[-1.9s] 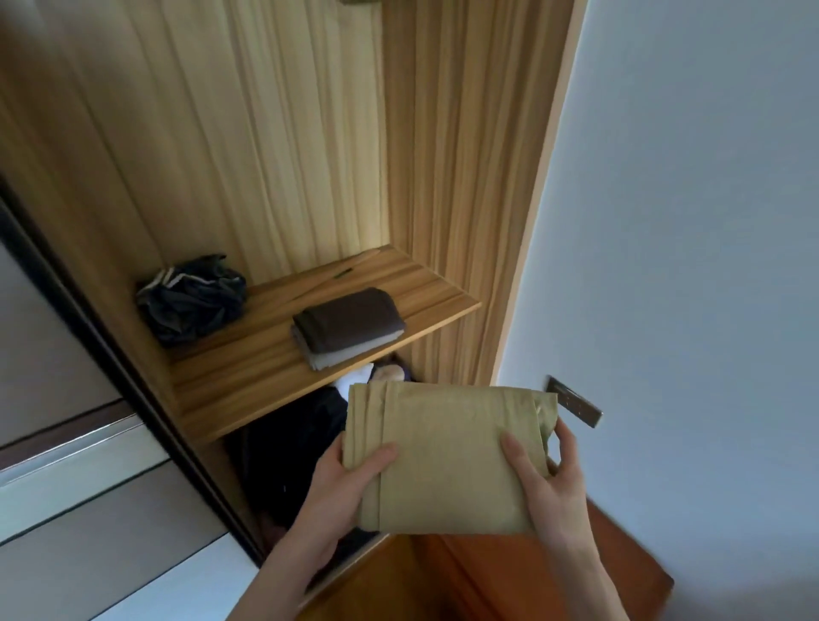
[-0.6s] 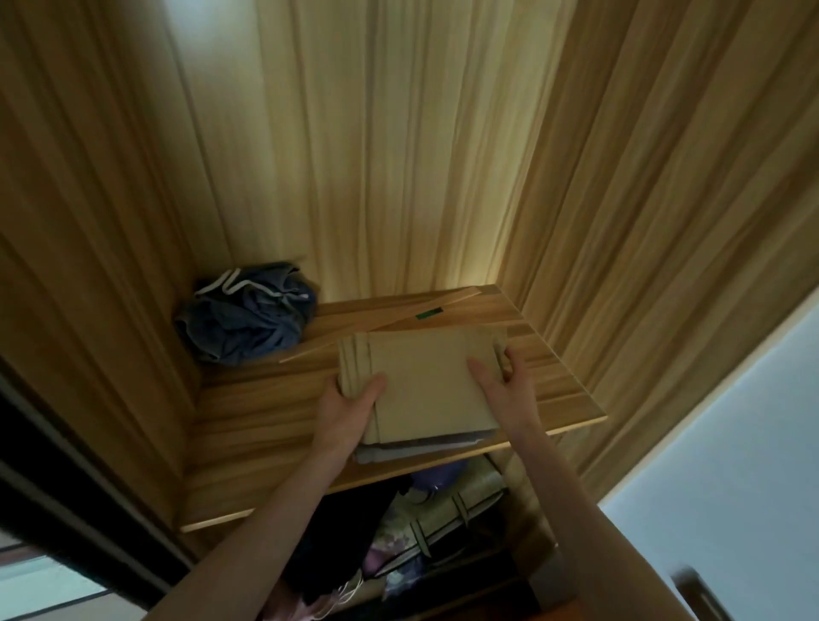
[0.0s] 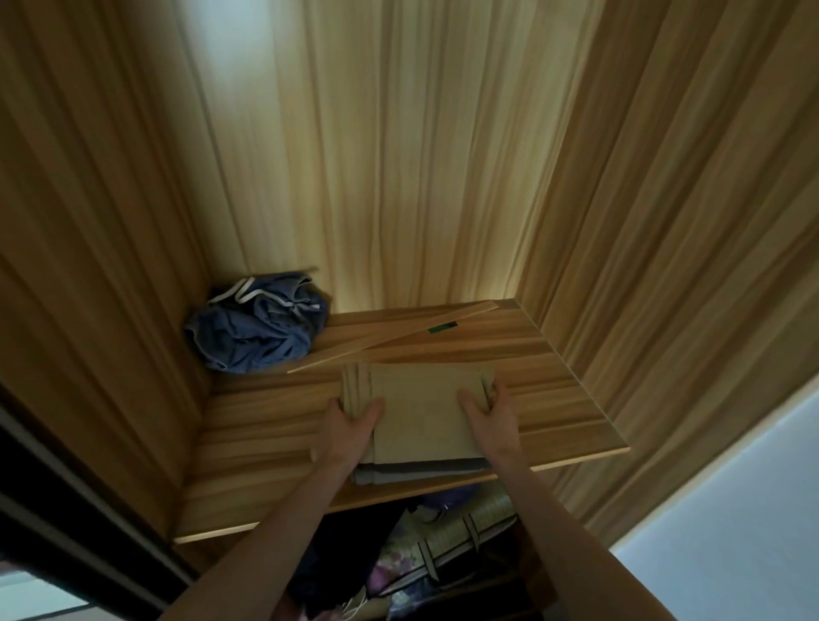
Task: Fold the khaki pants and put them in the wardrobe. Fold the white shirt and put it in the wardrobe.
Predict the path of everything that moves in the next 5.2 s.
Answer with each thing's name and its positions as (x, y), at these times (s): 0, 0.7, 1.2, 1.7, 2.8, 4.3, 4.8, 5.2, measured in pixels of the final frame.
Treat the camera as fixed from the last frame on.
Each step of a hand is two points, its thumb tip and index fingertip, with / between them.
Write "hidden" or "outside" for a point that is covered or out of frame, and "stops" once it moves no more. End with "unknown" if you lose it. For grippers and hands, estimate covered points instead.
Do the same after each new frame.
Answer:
left hand: (383, 395)/(354, 400) (392, 414)/(375, 384) (371, 415)/(350, 384) (120, 600)/(80, 540) unknown
right hand: (462, 392)/(488, 380) (443, 407)/(463, 378) (440, 402)/(452, 372) (204, 543)/(239, 447) unknown

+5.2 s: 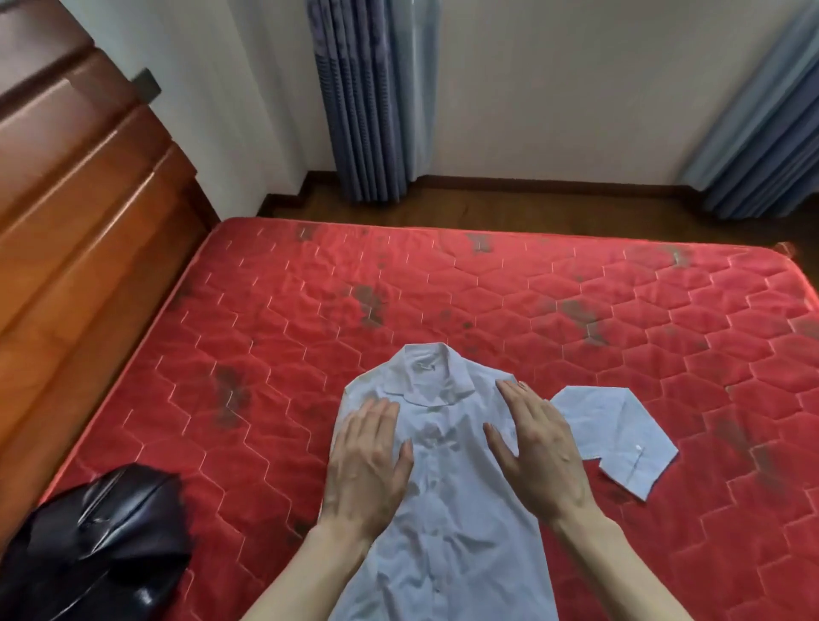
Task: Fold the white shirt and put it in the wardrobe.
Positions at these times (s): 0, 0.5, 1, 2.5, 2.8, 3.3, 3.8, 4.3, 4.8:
white button-up shirt: (436, 525) (436, 525) (434, 501) hidden hidden hidden hidden hidden hidden
left hand: (406, 440)/(393, 408) (410, 411)/(405, 397) (392, 381)/(401, 366) unknown
right hand: (489, 423)/(500, 382) (465, 409)/(466, 382) (468, 385)/(460, 374) unknown

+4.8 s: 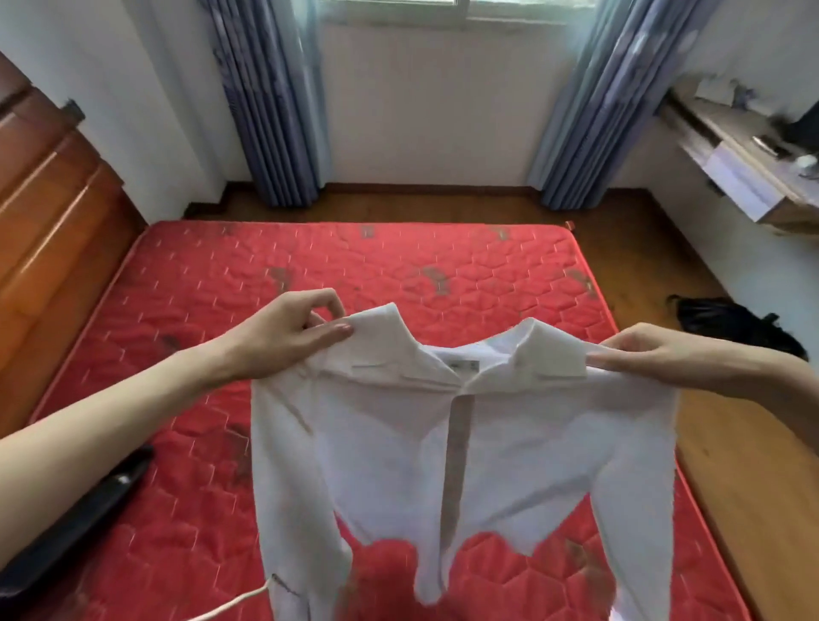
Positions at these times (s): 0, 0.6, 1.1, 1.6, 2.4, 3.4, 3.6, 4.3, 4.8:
white button-up shirt: (452, 493) (413, 470) (410, 450) (409, 441) stops
left hand: (353, 324)/(344, 331) (369, 378)/(362, 386) (367, 348)/(362, 353) (396, 366)/(395, 351) (378, 329)/(375, 332) (388, 351)/(375, 332) (390, 349)/(374, 330) (437, 381)/(435, 363) (436, 382)/(438, 364)
right hand: (583, 355)/(577, 387) (471, 379)/(478, 385) (452, 345)/(461, 350) (435, 370)/(437, 352) (426, 335)/(425, 334) (417, 343)/(415, 328) (415, 347)/(417, 330) (476, 380)/(483, 365) (476, 375)/(476, 358)

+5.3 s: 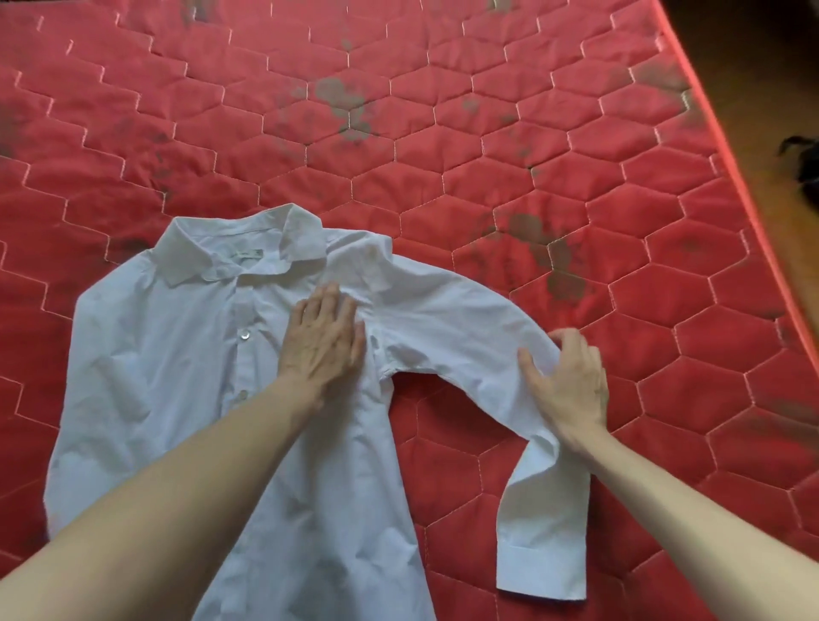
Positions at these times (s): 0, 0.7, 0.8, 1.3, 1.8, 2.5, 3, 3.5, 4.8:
white button-up shirt: (269, 499) (266, 475) (274, 471) (305, 463) (307, 451) (300, 456) (300, 456) (278, 481) (331, 525)
left hand: (357, 327)/(344, 310) (433, 320)/(418, 271) (446, 323)/(429, 271) (431, 290)/(451, 259) (443, 250)/(429, 247) (461, 323)/(450, 272) (470, 323)/(452, 279) (499, 371)/(487, 320) (136, 385)/(151, 398)
right hand: (527, 348)/(545, 354) (659, 347)/(674, 356) (675, 325)/(689, 336) (724, 354)/(731, 347) (772, 350)/(783, 351) (565, 331)/(568, 293) (752, 358)/(785, 338) (771, 379)/outside (204, 315)/(202, 330)

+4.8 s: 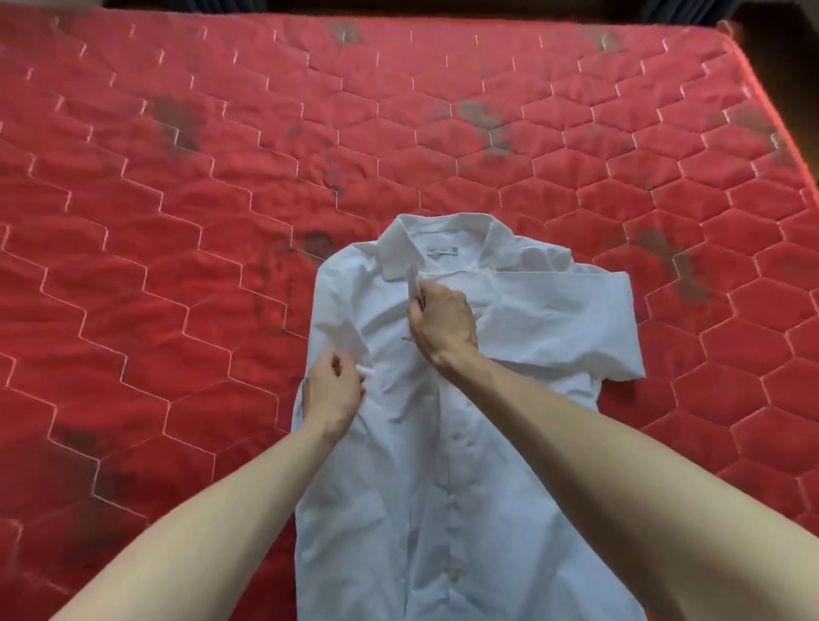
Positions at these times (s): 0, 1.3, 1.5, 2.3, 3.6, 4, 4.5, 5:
white button-up shirt: (456, 499) (403, 501) (393, 510) (402, 496) (325, 464) (385, 475) (385, 475) (446, 490)
left hand: (347, 355)/(355, 368) (239, 335)/(216, 362) (222, 359)/(204, 377) (202, 381)/(192, 386) outside (44, 388)/(31, 353) (176, 354)/(181, 336) (330, 300)/(284, 288)
right hand: (420, 297)/(418, 310) (376, 327)/(372, 320) (343, 319)/(335, 305) (317, 329)/(327, 312) (194, 345)/(196, 315) (95, 372)/(124, 320) (225, 312)/(232, 289) (588, 275)/(586, 257)

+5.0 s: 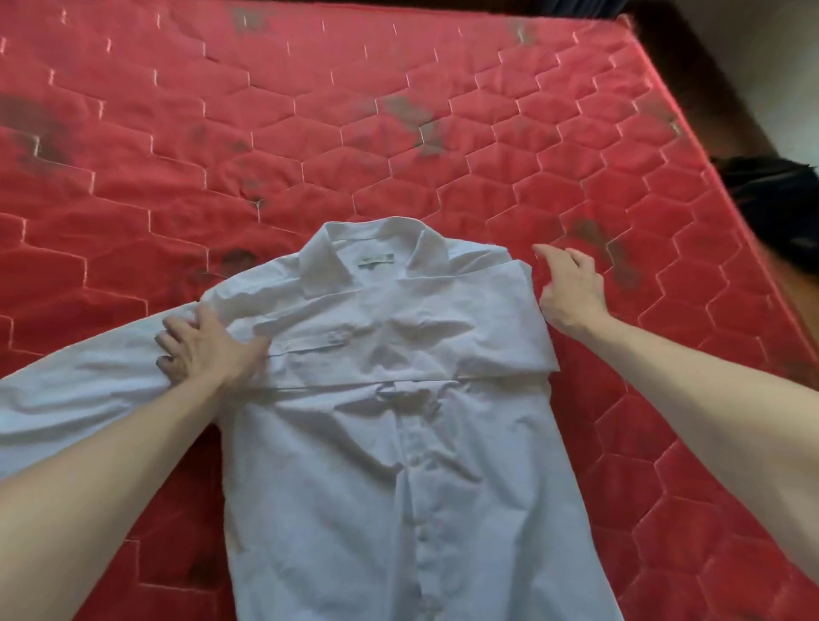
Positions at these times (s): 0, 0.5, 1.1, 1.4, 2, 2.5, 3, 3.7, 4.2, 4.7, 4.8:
white button-up shirt: (422, 525) (422, 525) (423, 530) (422, 525) (424, 512) (434, 509) (424, 506) stops
left hand: (266, 329)/(208, 321) (248, 342)/(218, 344) (234, 318)/(202, 296) (459, 291)/(461, 284) (505, 265)/(498, 265) (514, 259)/(506, 251) (526, 295)/(524, 259) (324, 419)/(325, 376) (115, 465)/(107, 402) outside outside
right hand: (539, 275)/(533, 256) (536, 265)/(529, 267) (562, 318)/(558, 316) (524, 394)/(543, 376) (537, 370)/(543, 366) (544, 375)/(548, 339) (520, 370)/(530, 339) (511, 366)/(519, 331) (197, 391)/(199, 346) (101, 429)/(119, 367) (95, 430)/(113, 369)

